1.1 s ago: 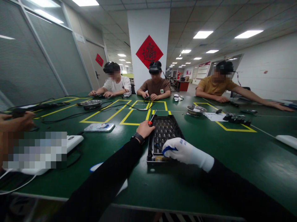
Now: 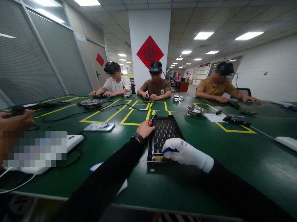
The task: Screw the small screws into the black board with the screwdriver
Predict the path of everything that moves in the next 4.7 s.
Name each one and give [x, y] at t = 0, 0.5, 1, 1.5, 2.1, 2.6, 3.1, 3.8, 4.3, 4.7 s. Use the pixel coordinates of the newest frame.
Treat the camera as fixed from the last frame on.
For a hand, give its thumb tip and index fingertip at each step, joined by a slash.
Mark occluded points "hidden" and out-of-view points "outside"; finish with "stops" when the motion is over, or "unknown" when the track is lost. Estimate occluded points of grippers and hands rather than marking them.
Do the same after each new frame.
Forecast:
right hand: [167, 154]/[166, 156] [167, 155]/[165, 156] [167, 157]/[163, 154] [167, 157]/[164, 155] [167, 157]/[163, 154] [167, 157]/[163, 156] [167, 157]/[164, 156] [166, 157]/[163, 155] [170, 144]/[165, 150] [166, 157]/[162, 153]

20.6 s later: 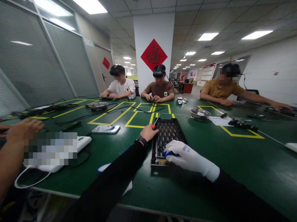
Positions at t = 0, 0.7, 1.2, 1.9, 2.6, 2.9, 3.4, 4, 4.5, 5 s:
red and black screwdriver: [155, 126] [154, 126] [154, 126] [152, 125] [147, 135] [148, 139] stops
left hand: [158, 130]/[153, 130] [158, 130]/[153, 130] [159, 130]/[153, 130] [157, 125]/[152, 129] [151, 128]/[150, 125] [152, 130]/[151, 125] [153, 131]/[153, 127] [155, 127]/[156, 127] [168, 132]/[167, 132] [169, 134]/[168, 135]
right hand: [169, 158]/[166, 157] [169, 159]/[166, 158] [170, 156]/[169, 160] [179, 138]/[171, 134] [167, 141]/[166, 138] [166, 142]/[166, 142] [164, 145]/[166, 142] [164, 142]/[165, 140] [170, 134]/[173, 131] [169, 137]/[171, 133]

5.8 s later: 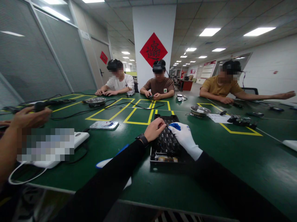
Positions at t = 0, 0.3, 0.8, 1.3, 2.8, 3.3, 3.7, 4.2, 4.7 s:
red and black screwdriver: [148, 135] [148, 135] [148, 135] [148, 135] [148, 135] [148, 134] [147, 134] [151, 117] [181, 114]
left hand: [166, 125]/[164, 127] [168, 127]/[167, 128] [160, 121]/[159, 124] [157, 125]/[155, 126] [149, 125]/[146, 124] [150, 127]/[147, 126] [150, 127]/[147, 126] [150, 114]/[146, 113] [169, 123]/[166, 122]
right hand: [171, 127]/[170, 128] [170, 128]/[171, 128] [166, 136]/[169, 138] [161, 155]/[157, 154] [167, 152]/[162, 151] [164, 154]/[159, 153] [164, 154]/[159, 153] [171, 127]/[171, 111] [180, 114]/[180, 105]

